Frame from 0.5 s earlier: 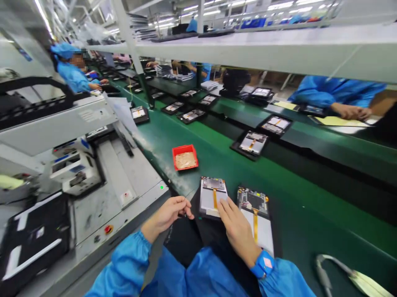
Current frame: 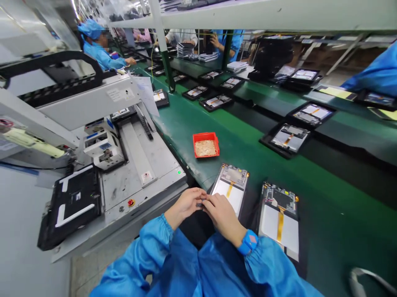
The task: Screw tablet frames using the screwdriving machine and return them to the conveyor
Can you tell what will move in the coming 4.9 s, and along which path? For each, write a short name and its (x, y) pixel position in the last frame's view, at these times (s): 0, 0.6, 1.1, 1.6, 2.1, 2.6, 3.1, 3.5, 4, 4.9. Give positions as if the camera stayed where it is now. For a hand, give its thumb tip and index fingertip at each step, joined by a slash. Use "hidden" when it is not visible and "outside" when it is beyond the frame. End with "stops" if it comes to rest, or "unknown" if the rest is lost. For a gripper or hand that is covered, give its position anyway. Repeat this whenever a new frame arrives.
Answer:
small black strip component: hidden (219, 193) (219, 196) (219, 196) (218, 196) (220, 194) (231, 203) (225, 210) (226, 210) hidden
left hand: (205, 193)/(205, 194) (212, 197)/(217, 197) (214, 200)/(217, 202) (214, 200)/(216, 202) (213, 201)/(215, 204) (207, 189)/(208, 195) (205, 144)/(205, 145) (202, 173)/(206, 176) (213, 217)/(221, 211) (223, 198)/(218, 202)
right hand: (204, 207)/(202, 206) (216, 196)/(218, 199) (217, 198)/(219, 203) (217, 197)/(219, 202) (216, 198)/(218, 203) (218, 197)/(221, 202) (237, 207)/(234, 206) (227, 217)/(223, 214) (229, 221)/(223, 213) (246, 224)/(237, 212)

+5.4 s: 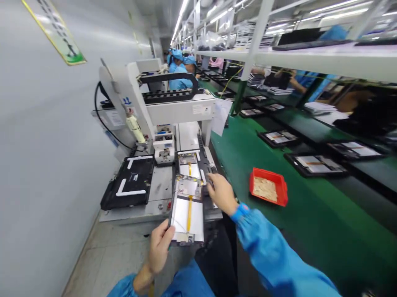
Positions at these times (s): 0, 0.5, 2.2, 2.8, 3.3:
open-backed tablet with yellow ribbon cable: (188, 210) (162, 199) (190, 170) hidden hidden
open-backed tablet with yellow ribbon cable: (189, 167) (191, 160) (340, 267) (279, 267) (317, 275)
left hand: (178, 225)/(180, 230) (156, 208)/(157, 208) (222, 217)/(229, 207) (295, 289)/(278, 261) (329, 289)/(295, 247)
right hand: (211, 183)/(208, 176) (184, 158)/(185, 151) (364, 260)/(368, 239) outside/(389, 285) unknown

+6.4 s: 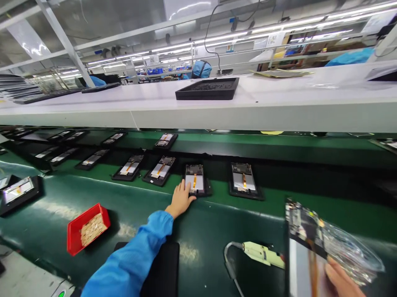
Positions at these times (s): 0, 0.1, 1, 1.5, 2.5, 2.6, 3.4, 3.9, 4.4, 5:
open-backed tablet with yellow ribbon cable: (195, 178) (196, 174) (136, 221) stops
black foam mat: (197, 183) (198, 180) (119, 240) stops
small black strip component: hidden hidden (152, 263) (114, 292) outside outside (140, 285) (145, 296) (153, 290) hidden
left hand: (192, 199)/(189, 185) (197, 198)/(196, 181) (103, 290)/(113, 284) (104, 293)/(113, 289) outside outside (78, 228)/(81, 227) (63, 271)/(75, 261) outside outside

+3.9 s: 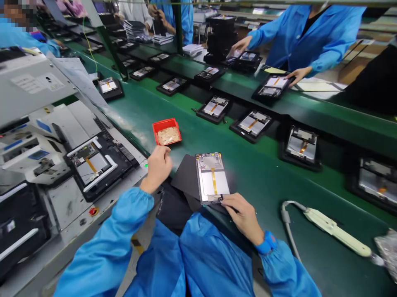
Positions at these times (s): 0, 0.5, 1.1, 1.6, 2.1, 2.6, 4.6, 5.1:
open-backed tablet with yellow ribbon cable: (89, 163) (89, 163) (89, 163) (89, 163) (89, 163) (85, 153) (209, 186) (235, 171)
open-backed tablet with yellow ribbon cable: (212, 177) (212, 177) (212, 177) (214, 178) (128, 194) (40, 226) hidden hidden
open-backed tablet with yellow ribbon cable: (254, 123) (254, 123) (254, 123) (254, 123) (254, 123) (254, 123) (254, 123) (316, 136)
left hand: (166, 155)/(172, 152) (211, 214)/(218, 204) (210, 213)/(219, 203) (201, 191)/(200, 187) (122, 210)/(128, 216) (46, 242)/(60, 237) (206, 198)/(198, 186) (222, 174)/(213, 163)
right hand: (227, 204)/(221, 205) (228, 207)/(219, 203) (231, 207)/(219, 199) (231, 199)/(227, 189) (162, 163)/(160, 162) (67, 158)/(63, 149) (278, 150)/(275, 147) (312, 146)/(306, 138)

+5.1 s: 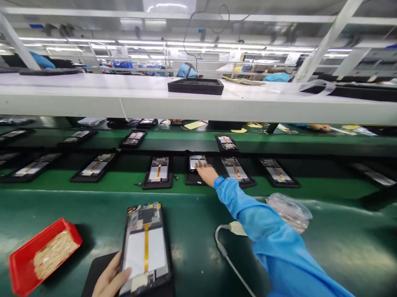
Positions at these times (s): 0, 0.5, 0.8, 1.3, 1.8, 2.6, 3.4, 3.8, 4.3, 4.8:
open-backed tablet with yellow ribbon cable: (146, 247) (201, 177) stops
open-backed tablet with yellow ribbon cable: (198, 163) (220, 150) (178, 198) (124, 280) (126, 275) stops
left hand: (132, 264)/(128, 246) (189, 171)/(181, 163) (167, 199)/(166, 201) outside/(88, 286) (95, 296)/outside outside outside outside outside outside
right hand: (201, 170)/(197, 165) (236, 157)/(228, 151) (220, 202)/(200, 193) (159, 286)/(139, 278) (106, 290)/(106, 284) outside outside outside outside outside

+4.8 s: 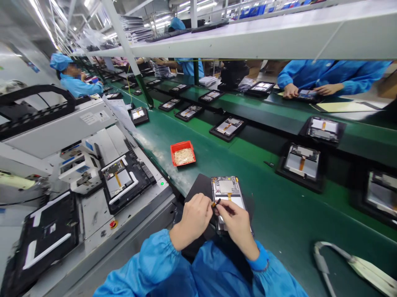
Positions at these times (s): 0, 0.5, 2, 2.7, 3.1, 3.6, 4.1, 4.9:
open-backed tablet with yellow ribbon cable: (118, 179) (118, 179) (118, 179) (106, 174) (104, 168) (127, 141) (181, 164) (230, 216)
open-backed tablet with yellow ribbon cable: (229, 201) (229, 201) (232, 204) (92, 241) (84, 228) (108, 174) (108, 176) hidden
small black strip component: (217, 202) (246, 224) hidden hidden hidden hidden hidden hidden
left hand: (207, 204)/(210, 209) (183, 151)/(183, 153) (223, 218)/(220, 218) (85, 260)/(94, 264) (75, 245)/(84, 246) (106, 178)/(105, 187) (131, 200)/(139, 189) (227, 227)/(217, 212)
right hand: (217, 204)/(216, 205) (256, 232)/(252, 229) (262, 239)/(249, 225) (107, 178)/(106, 170) (102, 167)/(103, 162) (134, 135)/(130, 127) (195, 157)/(193, 143) (331, 184)/(332, 186)

